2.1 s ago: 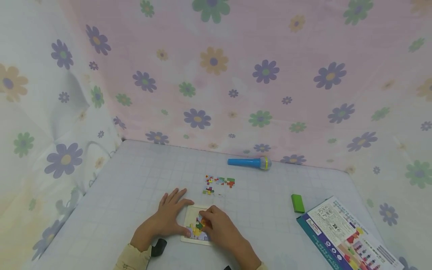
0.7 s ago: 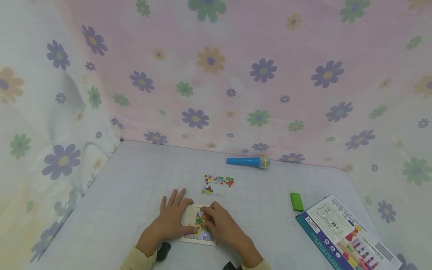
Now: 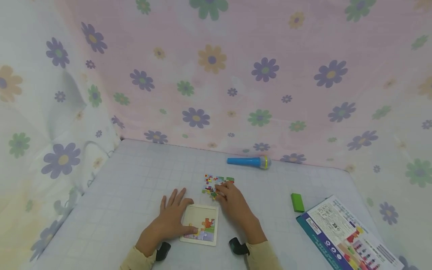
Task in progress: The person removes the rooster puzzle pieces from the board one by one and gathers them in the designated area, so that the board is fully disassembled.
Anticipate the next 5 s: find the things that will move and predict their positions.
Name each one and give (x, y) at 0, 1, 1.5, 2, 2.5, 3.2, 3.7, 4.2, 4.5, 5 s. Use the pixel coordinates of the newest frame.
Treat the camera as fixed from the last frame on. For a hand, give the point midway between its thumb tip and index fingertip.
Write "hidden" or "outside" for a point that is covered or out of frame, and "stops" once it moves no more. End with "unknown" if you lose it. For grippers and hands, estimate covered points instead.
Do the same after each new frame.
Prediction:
right hand: (219, 193) (222, 191) (223, 191) (219, 199) (211, 218) (209, 228) stops

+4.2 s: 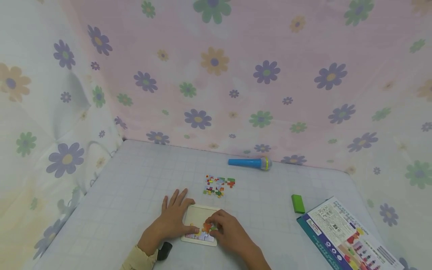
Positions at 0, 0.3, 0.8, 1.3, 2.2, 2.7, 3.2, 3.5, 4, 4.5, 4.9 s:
orange and green puzzle piece: (209, 226) (209, 226) (209, 227) (223, 214) (231, 193) stops
right hand: (210, 230) (211, 228) (212, 230) (225, 215) (234, 195) (234, 194) (235, 194) (235, 196) (223, 211) (193, 233) (193, 233)

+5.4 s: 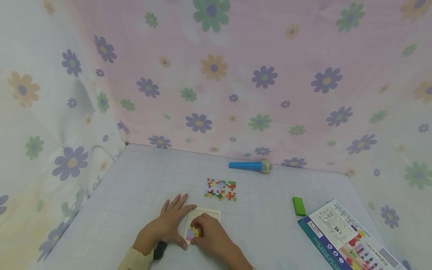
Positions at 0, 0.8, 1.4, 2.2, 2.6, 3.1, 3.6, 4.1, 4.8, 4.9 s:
purple and yellow corner puzzle piece: (192, 233) (192, 234) (192, 233) (191, 234) (191, 233) (198, 221) (206, 205) stops
right hand: (194, 236) (193, 236) (193, 236) (194, 233) (195, 231) (203, 217) (212, 202) stops

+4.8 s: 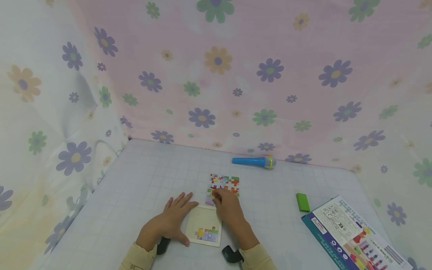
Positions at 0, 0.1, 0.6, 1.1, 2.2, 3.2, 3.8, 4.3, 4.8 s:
yellow and lavender edge puzzle piece: (202, 234) (202, 234) (202, 234) (202, 234) (202, 234) (202, 234) (201, 235) (202, 229) (217, 203)
right hand: (216, 198) (216, 198) (217, 197) (217, 198) (205, 237) (206, 239) (205, 237) (206, 231) (219, 205)

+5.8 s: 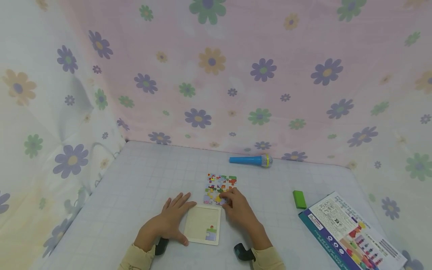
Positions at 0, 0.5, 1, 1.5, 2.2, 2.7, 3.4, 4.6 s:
right hand: (225, 202) (225, 202) (225, 202) (225, 207) (213, 231) (211, 234) (212, 236) (215, 237)

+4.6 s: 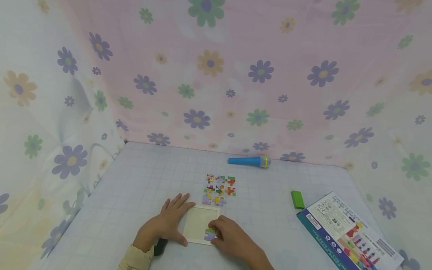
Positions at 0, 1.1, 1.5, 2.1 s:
purple and green corner puzzle piece: (211, 234) (224, 212) (230, 201) (231, 201)
right hand: (213, 237) (227, 212) (236, 201) (235, 204)

